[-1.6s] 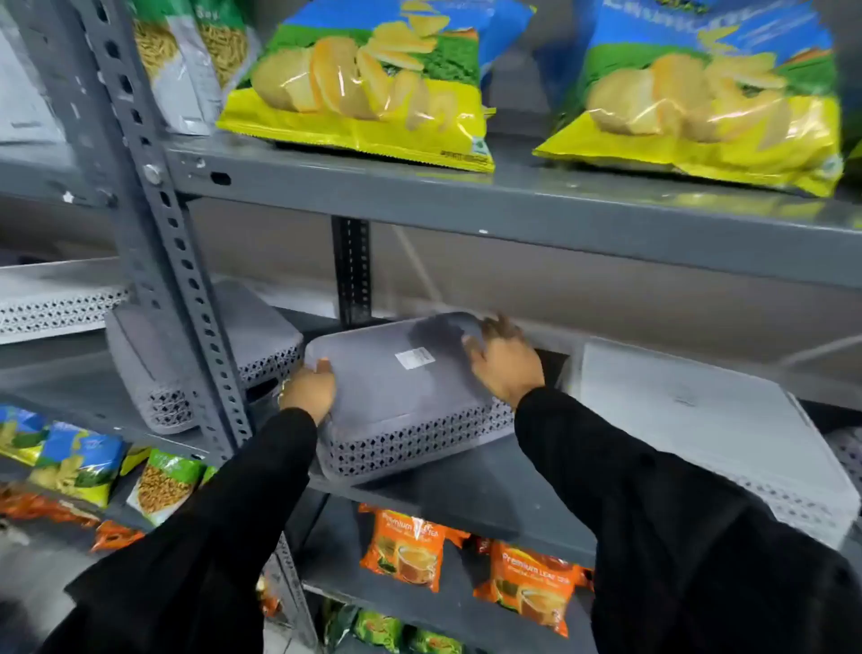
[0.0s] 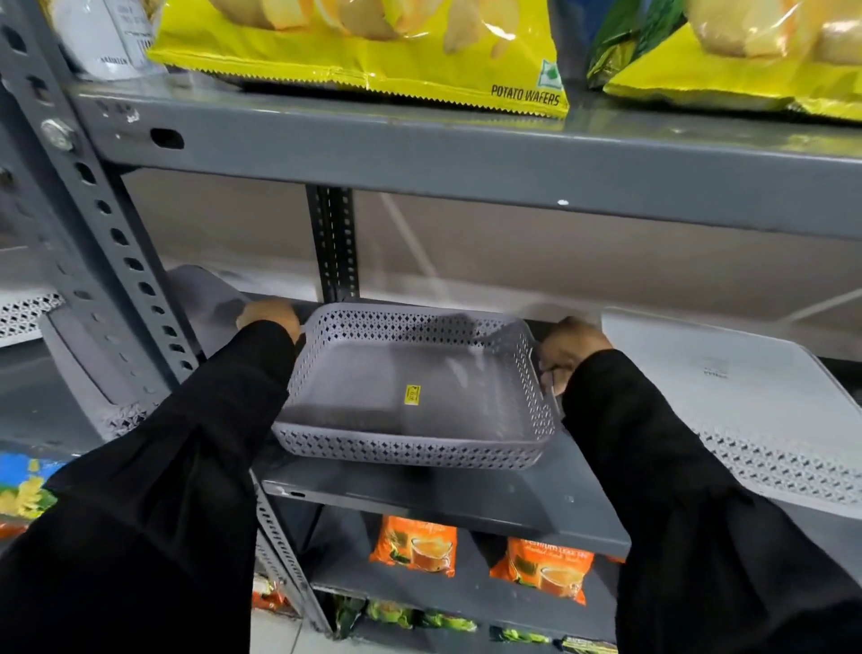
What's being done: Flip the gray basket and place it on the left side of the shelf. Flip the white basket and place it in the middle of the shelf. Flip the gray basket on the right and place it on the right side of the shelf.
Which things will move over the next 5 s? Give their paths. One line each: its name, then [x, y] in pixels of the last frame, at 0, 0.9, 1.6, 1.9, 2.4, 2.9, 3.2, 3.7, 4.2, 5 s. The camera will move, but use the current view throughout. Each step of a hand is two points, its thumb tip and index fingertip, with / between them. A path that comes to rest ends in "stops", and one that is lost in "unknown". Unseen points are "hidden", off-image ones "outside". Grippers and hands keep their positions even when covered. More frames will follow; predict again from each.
gray perforated plastic basket: [415, 388] [348, 377] stops
white perforated plastic basket: [734, 405] [701, 403] [734, 355] [758, 342] [723, 409] [710, 428] [720, 438] [763, 432] stops
left hand: [285, 336]/[278, 327] [629, 305]/[581, 288] [614, 261]/[576, 306] [582, 266]/[590, 296] [572, 378]/[565, 372] [570, 402]/[533, 375] [566, 422]/[538, 403] outside/[824, 376] outside outside
right hand: [542, 346]/[537, 342] [777, 352]/[818, 362] outside/[844, 330] outside [856, 416]/[845, 412] [842, 446]/[826, 452] [857, 451]/[834, 439] outside outside outside

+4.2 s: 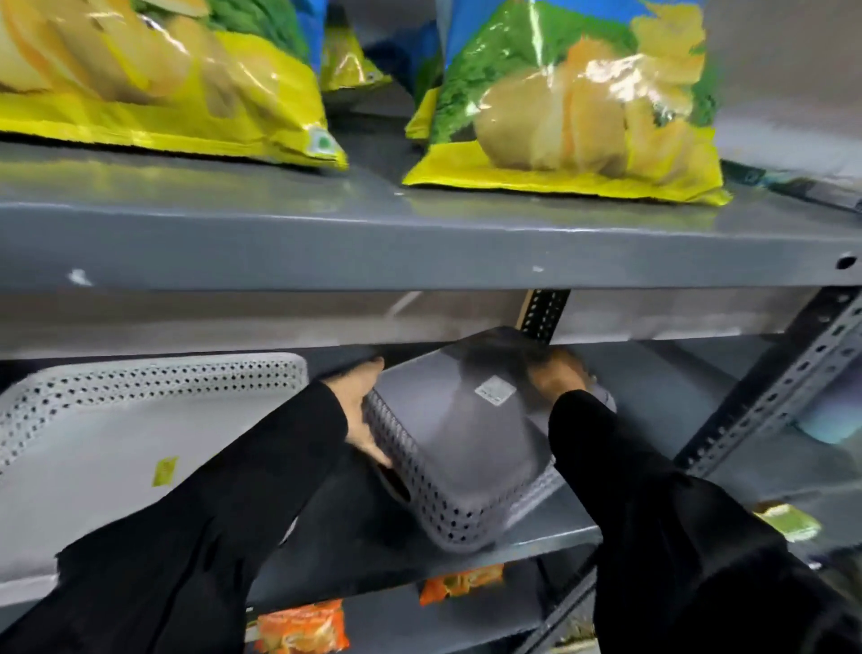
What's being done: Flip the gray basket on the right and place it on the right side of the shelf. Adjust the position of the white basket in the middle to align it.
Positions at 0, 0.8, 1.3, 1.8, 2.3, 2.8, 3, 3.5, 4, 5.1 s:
white perforated plastic basket: [135, 458] [135, 458] [135, 458] [156, 478] [104, 479] [95, 475] [97, 469] [98, 480] [90, 499] [74, 509]
gray perforated plastic basket: [482, 429] [464, 382] [445, 423] [461, 425] [476, 428] stops
left hand: [394, 359]/[394, 404] [334, 360]/[343, 357] [332, 418]/[315, 411] [231, 358]/[204, 379] outside outside outside outside outside outside
right hand: [524, 364]/[539, 361] [580, 316]/[547, 335] [567, 412]/[570, 405] [485, 370]/[491, 362] [314, 424]/[322, 422] [307, 421]/[307, 431] [310, 419]/[305, 425] [312, 423]/[317, 424] [313, 436]/[322, 430] [298, 447]/[313, 438]

